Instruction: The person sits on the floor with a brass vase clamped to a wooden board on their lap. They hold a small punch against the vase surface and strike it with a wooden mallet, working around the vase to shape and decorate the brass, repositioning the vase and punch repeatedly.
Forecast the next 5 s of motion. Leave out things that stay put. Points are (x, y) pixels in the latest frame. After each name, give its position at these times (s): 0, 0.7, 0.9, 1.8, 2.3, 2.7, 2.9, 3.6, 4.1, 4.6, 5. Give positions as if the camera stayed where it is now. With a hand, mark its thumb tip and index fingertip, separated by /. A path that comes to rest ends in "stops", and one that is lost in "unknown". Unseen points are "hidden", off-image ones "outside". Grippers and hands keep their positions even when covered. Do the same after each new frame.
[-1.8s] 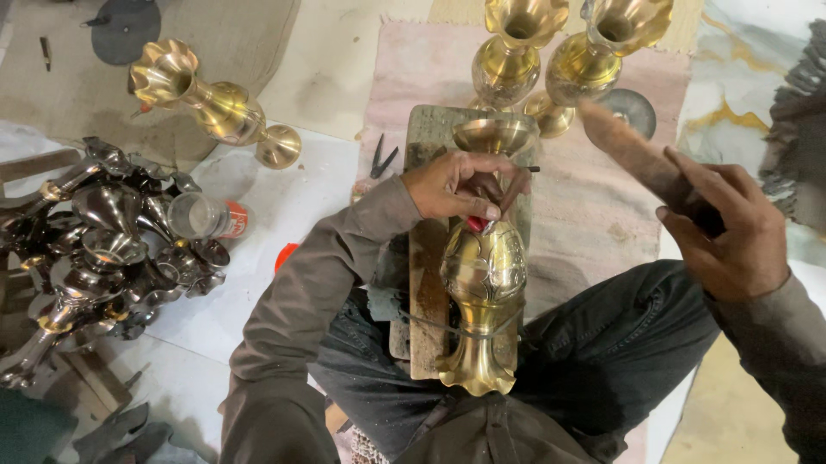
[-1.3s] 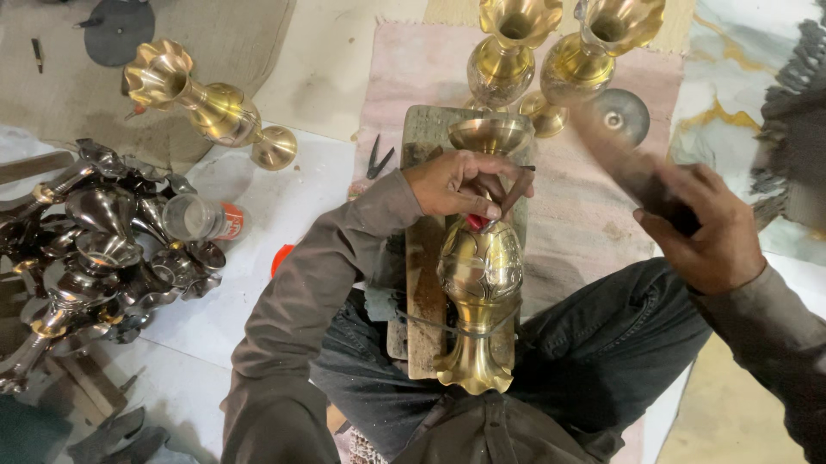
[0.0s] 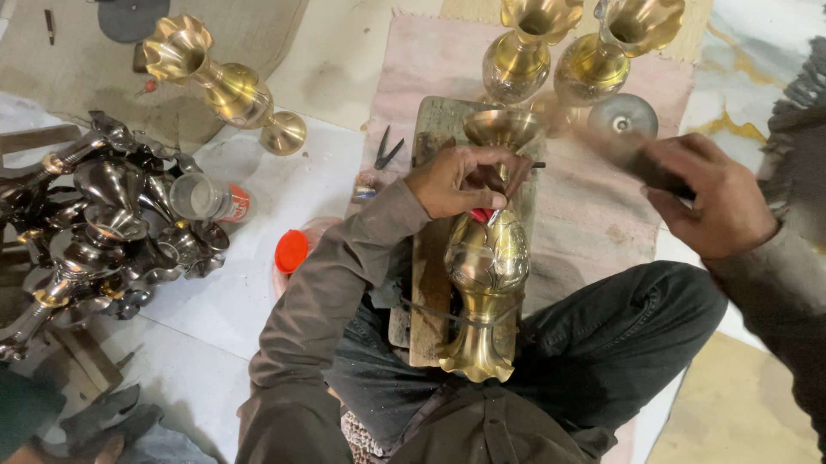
wooden mallet stick: (632, 155) (572, 132) (563, 130) (531, 120) (575, 153) (588, 236) (594, 242) (625, 227) (681, 208) (675, 234) (682, 248)
small metal punch: (510, 187) (497, 175) (495, 178) (474, 181) (479, 167) (529, 194) (532, 196) (542, 205) (547, 208) (553, 216) (556, 230)
left hand: (505, 206)/(525, 160) (494, 201)/(494, 159) (494, 201)/(490, 158) (481, 206)/(465, 170) (485, 188)/(480, 142) (516, 222)/(537, 170) (520, 221)/(544, 171) (523, 225)/(553, 192) (526, 226)/(564, 187) (530, 234)/(570, 203) (530, 239)/(578, 216)
right hand: (656, 195)/(640, 137) (638, 155)/(601, 106) (632, 150)/(593, 101) (599, 118)/(544, 84) (601, 199)/(598, 142) (597, 280)/(601, 233) (611, 280)/(610, 231) (644, 274)/(662, 225) (650, 279)/(688, 226) (642, 290)/(673, 240) (637, 300)/(671, 256)

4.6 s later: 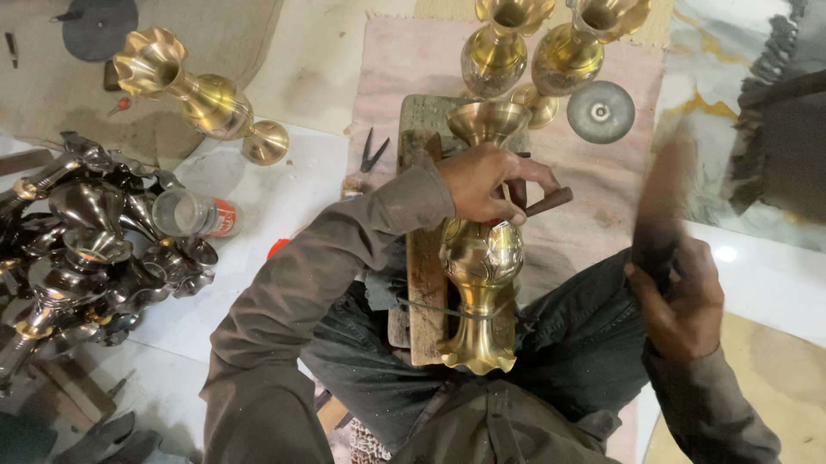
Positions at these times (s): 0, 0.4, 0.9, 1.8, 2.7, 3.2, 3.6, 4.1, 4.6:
wooden mallet stick: (661, 213) (669, 226) (614, 242) (619, 251) (630, 280) (663, 326) (595, 239) (579, 189) (517, 121)
small metal punch: (542, 205) (546, 218) (546, 227) (542, 242) (534, 251) (521, 252) (503, 174) (480, 175) (467, 177)
left hand: (521, 224)/(557, 191) (521, 230)/(566, 203) (519, 234)/(566, 212) (514, 241)/(553, 230) (506, 247)/(542, 241) (494, 246)/(526, 242) (499, 194)/(517, 151) (484, 197)/(476, 150) (475, 196)/(451, 157)
right hand: (634, 271)/(660, 219) (630, 280)/(659, 235) (632, 284)/(665, 246) (644, 285)/(658, 257) (652, 290)/(668, 273) (642, 311)/(689, 293) (627, 286)/(630, 238) (649, 211)/(612, 171) (592, 121)/(541, 75)

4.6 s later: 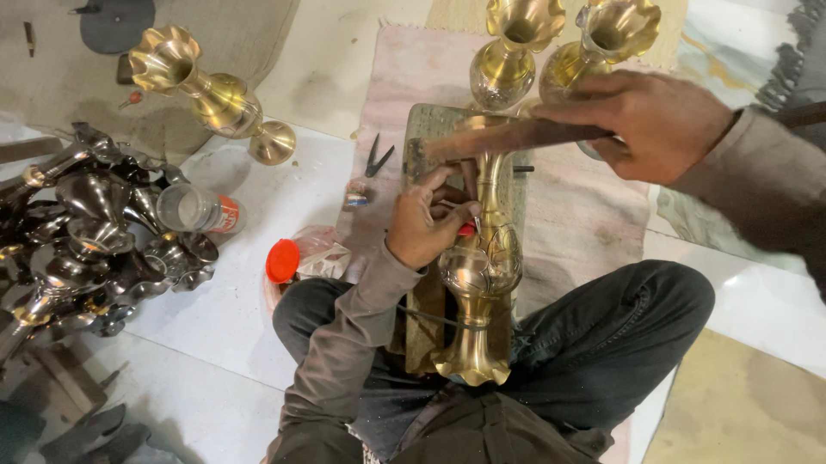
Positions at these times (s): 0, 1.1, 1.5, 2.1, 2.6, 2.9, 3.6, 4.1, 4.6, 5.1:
wooden mallet stick: (523, 135) (562, 234) (600, 188) (612, 189) (634, 199) (633, 223) (592, 241) (635, 264) (575, 266) (636, 241)
small metal punch: (470, 187) (499, 197) (500, 196) (511, 199) (515, 208) (518, 208) (523, 232) (529, 247) (528, 227) (529, 230)
left hand: (477, 206)/(455, 167) (489, 221)/(500, 165) (489, 221)/(503, 170) (499, 225)/(522, 172) (500, 231)/(526, 186) (503, 232)/(528, 183) (500, 243)/(538, 217) (503, 251)/(543, 235) (503, 239)/(543, 212) (505, 241)/(546, 217)
right hand: (596, 139)/(548, 91) (579, 270)/(575, 222) (611, 242)/(618, 183) (617, 241)/(624, 180) (625, 263)/(652, 201) (624, 264)/(647, 207) (617, 286)/(636, 245) (634, 300)/(659, 267) (591, 304)/(593, 259) (631, 289)/(654, 242)

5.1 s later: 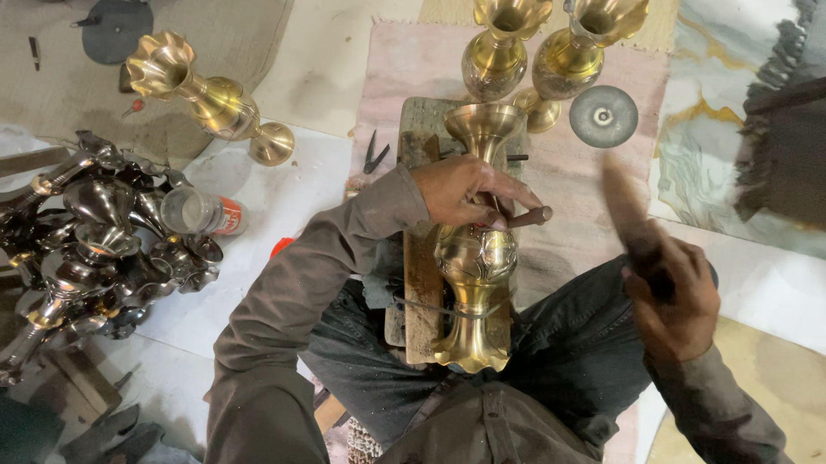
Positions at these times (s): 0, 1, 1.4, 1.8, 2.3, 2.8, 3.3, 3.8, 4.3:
wooden mallet stick: (635, 226) (603, 138) (564, 113) (516, 126) (498, 120) (486, 117) (503, 132) (503, 127) (559, 124)
small metal punch: (527, 219) (500, 185) (485, 177) (464, 180) (452, 186) (445, 199) (443, 197) (454, 184) (475, 178)
left hand: (503, 230)/(542, 205) (493, 205)/(498, 165) (486, 201)/(476, 161) (471, 201)/(447, 165) (465, 205)/(444, 176) (456, 210)/(428, 187) (459, 208)/(426, 180) (463, 206)/(443, 168) (479, 202)/(468, 156)
right hand: (632, 274)/(653, 225) (629, 187)/(623, 126) (616, 152)/(586, 103) (589, 126)/(534, 95) (587, 110)/(513, 83) (589, 115)/(521, 89) (589, 127)/(523, 108) (598, 119)/(529, 86) (627, 149)/(592, 102)

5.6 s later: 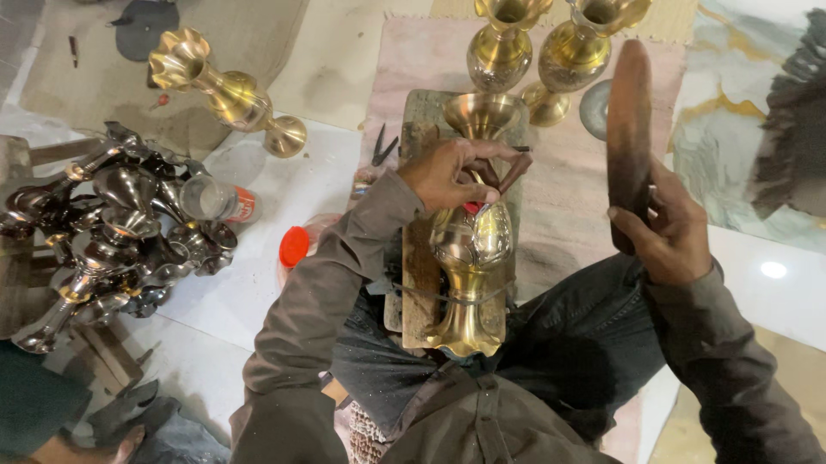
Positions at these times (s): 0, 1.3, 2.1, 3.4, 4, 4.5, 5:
wooden mallet stick: (629, 144) (577, 173) (591, 177) (555, 211) (573, 160) (584, 144) (593, 140)
small metal punch: (511, 175) (502, 183) (496, 184) (481, 198) (474, 211) (478, 202) (483, 200)
left hand: (497, 204)/(514, 153) (489, 208)/(509, 162) (483, 208)/(503, 158) (483, 218)/(487, 173) (473, 223)/(470, 183) (474, 222)/(474, 177) (478, 217)/(479, 171)
right hand: (615, 216)/(628, 159) (616, 210)/(622, 160) (618, 218)/(614, 165) (599, 241)/(583, 197) (626, 210)/(603, 157) (650, 189)/(616, 143) (651, 198)/(624, 143)

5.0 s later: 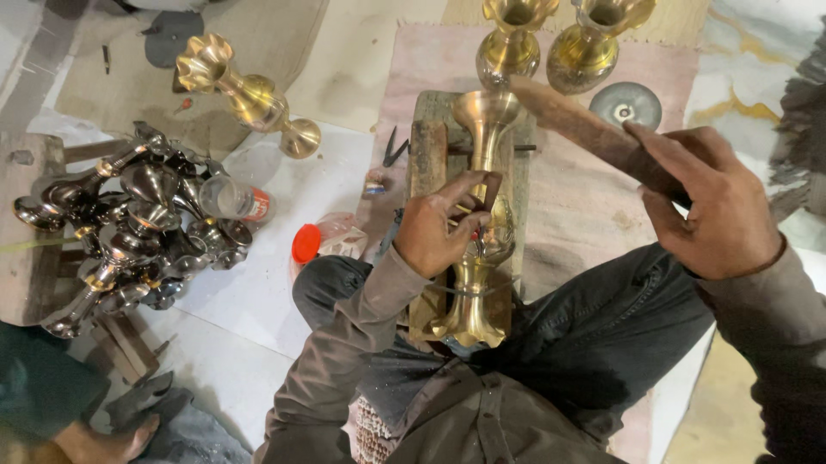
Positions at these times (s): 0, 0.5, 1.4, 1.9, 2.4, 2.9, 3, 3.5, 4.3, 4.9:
wooden mallet stick: (600, 139) (628, 148) (674, 205) (618, 257) (612, 269) (611, 258) (652, 258) (663, 226) (561, 160) (525, 126)
small metal punch: (490, 197) (497, 204) (516, 220) (522, 237) (525, 247) (526, 243) (527, 244) (523, 222) (487, 198) (470, 216)
left hand: (485, 214)/(487, 170) (492, 222)/(498, 177) (500, 233)/(529, 194) (501, 247)/(535, 220) (499, 247)/(540, 233) (505, 247)/(545, 231) (495, 238)/(545, 230) (505, 236)/(533, 207) (484, 216)/(479, 182) (471, 229)/(462, 202)
right hand: (659, 197)/(631, 141) (651, 215)/(656, 145) (642, 273)/(674, 220) (637, 288)/(645, 251) (615, 310)/(631, 266) (624, 302)/(635, 255) (629, 295)/(664, 257) (653, 271)/(662, 226) (643, 176)/(604, 132) (617, 164)/(575, 107)

